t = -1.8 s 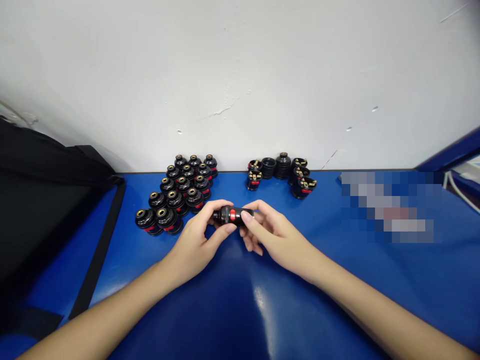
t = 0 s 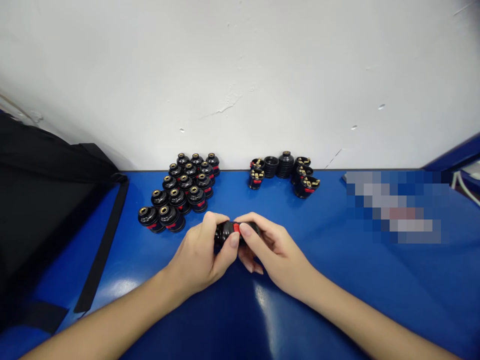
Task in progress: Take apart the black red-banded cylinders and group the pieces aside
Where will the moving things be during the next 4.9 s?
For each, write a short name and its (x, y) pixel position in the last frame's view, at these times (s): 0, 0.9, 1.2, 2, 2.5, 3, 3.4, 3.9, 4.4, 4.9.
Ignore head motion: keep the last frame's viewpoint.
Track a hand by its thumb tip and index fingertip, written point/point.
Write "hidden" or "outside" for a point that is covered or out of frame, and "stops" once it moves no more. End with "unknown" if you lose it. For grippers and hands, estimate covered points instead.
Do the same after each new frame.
black red-banded socket body with brass terminals: (245, 230) (244, 233) (244, 232) (246, 234) (251, 246) (249, 245) (246, 242) (240, 224) (242, 227) (240, 219)
black domed cap with brass nut: (223, 232) (217, 235) (216, 234) (217, 236) (234, 244) (230, 246) (224, 239) (216, 224) (218, 227) (221, 224)
left hand: (233, 232)/(231, 227) (229, 226)/(226, 230) (229, 224)/(227, 230) (227, 224)/(229, 232) (247, 254)/(249, 237) (241, 235)/(240, 240) (231, 222)/(227, 246) (222, 208)/(221, 225) (226, 206)/(222, 225) (218, 202)/(225, 219)
right hand: (236, 224)/(233, 236) (233, 227)/(231, 238) (233, 229)/(227, 236) (235, 230)/(236, 242) (249, 214)/(255, 242) (254, 212)/(251, 243) (254, 219)/(247, 237) (239, 233)/(239, 219) (254, 232)/(251, 251) (246, 229)/(259, 239)

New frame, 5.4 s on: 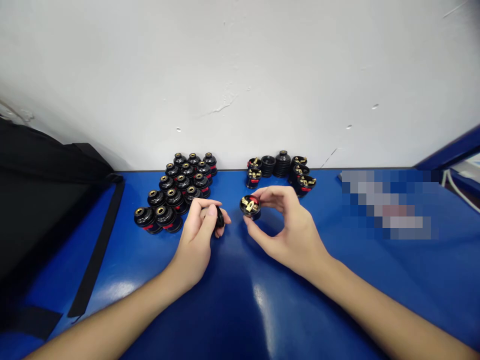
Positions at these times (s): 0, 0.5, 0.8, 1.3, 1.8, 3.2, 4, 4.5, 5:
black red-banded socket body with brass terminals: (251, 206) (256, 211) (256, 204) (256, 196) (257, 190) stops
black domed cap with brass nut: (217, 217) (218, 213) (218, 212) (219, 209) (229, 215) (285, 152) stops
black red-banded socket body with brass terminals: (193, 199) (193, 199) (193, 199) (193, 199) (193, 199) (193, 199) (196, 198) (197, 197) (216, 208)
black domed cap with brass nut: (192, 193) (192, 193) (192, 193) (192, 193) (192, 193) (192, 193) (192, 193) (196, 192) (209, 200)
left hand: (217, 203)/(221, 208) (226, 208)/(222, 203) (227, 207)/(223, 204) (233, 213)/(225, 201) (241, 225)/(229, 208) (231, 225)/(240, 211) (222, 217)/(233, 208) (203, 210)/(221, 203) (212, 208)/(225, 197)
right hand: (250, 216)/(259, 200) (260, 221)/(240, 200) (261, 213)/(249, 196) (265, 202)/(255, 198) (265, 202)/(255, 187) (290, 146)/(280, 146) (287, 146)/(279, 146) (250, 203)/(246, 207) (247, 224)/(239, 216)

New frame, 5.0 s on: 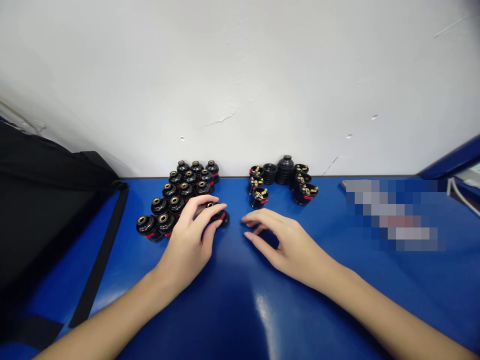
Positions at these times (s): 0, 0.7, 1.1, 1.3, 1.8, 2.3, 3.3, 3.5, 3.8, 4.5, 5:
black red-banded socket body with brass terminals: (218, 217) (237, 227) (237, 228) (236, 231) (236, 234) (237, 227) (235, 223) (236, 223) (237, 225) stops
black domed cap with brass nut: (211, 209) (224, 226) (223, 229) (222, 231) (220, 234) (221, 228) stops
black threaded ring: (225, 219) (249, 227) (250, 228) (248, 231) (247, 234) (248, 227) (246, 223) (246, 223) (247, 224) stops
left hand: (215, 217)/(227, 206) (234, 232)/(238, 221) (239, 237)/(238, 224) (238, 235)/(237, 229) (237, 230)/(233, 236) (238, 230)/(238, 226) (236, 225)/(235, 220) stops
right hand: (250, 234)/(242, 225) (243, 235)/(242, 227) (243, 237)/(240, 221) (241, 242)/(240, 228) (243, 248)/(241, 234) (246, 241)/(245, 222) (245, 234)/(245, 216) (245, 234)/(244, 216) (247, 235)/(243, 217) (247, 235)/(244, 222) (249, 237)/(243, 215)

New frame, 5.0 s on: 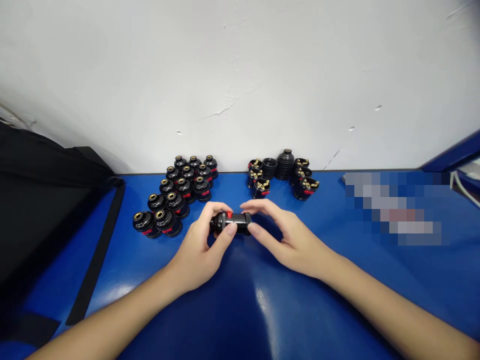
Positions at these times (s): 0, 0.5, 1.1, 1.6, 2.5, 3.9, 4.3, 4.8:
black domed cap with brass nut: (218, 222) (218, 220) (217, 221) (217, 221) (217, 220) (206, 222) (208, 217) (208, 219)
black threaded ring: (247, 222) (248, 221) (248, 221) (249, 221) (251, 218) (255, 221) (262, 209) (271, 163)
left hand: (235, 223)/(233, 217) (234, 220)/(232, 217) (233, 220)/(232, 217) (233, 220)/(232, 215) (233, 217)/(231, 216) (221, 206)/(218, 233) (222, 207)/(223, 217) (222, 208)/(225, 218)
right hand: (248, 232)/(242, 210) (245, 233)/(240, 206) (247, 227)/(240, 215) (245, 235)/(242, 206) (246, 230)/(239, 211) (252, 227)/(246, 213) (255, 218)/(257, 219) (275, 165)/(274, 167)

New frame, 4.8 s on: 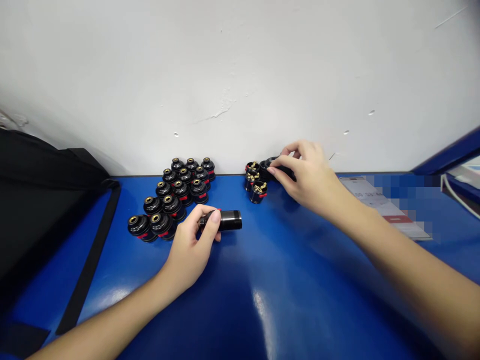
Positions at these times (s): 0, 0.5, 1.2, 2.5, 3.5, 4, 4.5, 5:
black red-banded socket body with brass terminals: (229, 220) (230, 220) (231, 221) (235, 230) (244, 224) (243, 231) (244, 225) (248, 223)
black domed cap with brass nut: (205, 222) (207, 222) (207, 222) (209, 229) (220, 223) (219, 228) (219, 223) (218, 221)
left hand: (219, 211)/(222, 221) (220, 211)/(222, 221) (221, 212)/(223, 221) (219, 216)/(214, 236) (229, 227)/(230, 217) (232, 224)/(227, 228) (227, 222)/(228, 217) (226, 222)/(226, 213)
right hand: (272, 168)/(271, 170) (264, 162)/(262, 163) (264, 163)/(262, 161) (233, 241)/(225, 224) (238, 230)/(232, 224) (246, 237)/(240, 232) (238, 237)/(240, 220) (246, 231)/(235, 211)

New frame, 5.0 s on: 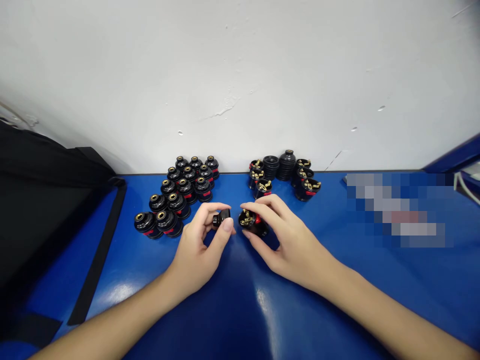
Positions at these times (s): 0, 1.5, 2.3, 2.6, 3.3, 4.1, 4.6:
black red-banded socket body with brass terminals: (253, 221) (276, 202) (282, 195) (280, 188) (284, 182) (286, 180) (286, 177)
black domed cap with brass nut: (222, 219) (219, 214) (220, 215) (220, 215) (221, 215) (223, 216) (232, 219)
left hand: (231, 219)/(230, 211) (229, 215)/(226, 208) (229, 215)/(226, 209) (230, 214)/(227, 208) (230, 215)/(227, 209) (235, 220)/(228, 209) (238, 229)/(234, 210)
right hand: (251, 229)/(240, 209) (286, 206)/(278, 205) (292, 198)/(282, 197) (293, 197)/(279, 184) (288, 193)/(282, 181) (293, 193)/(286, 177) (282, 197)/(272, 184)

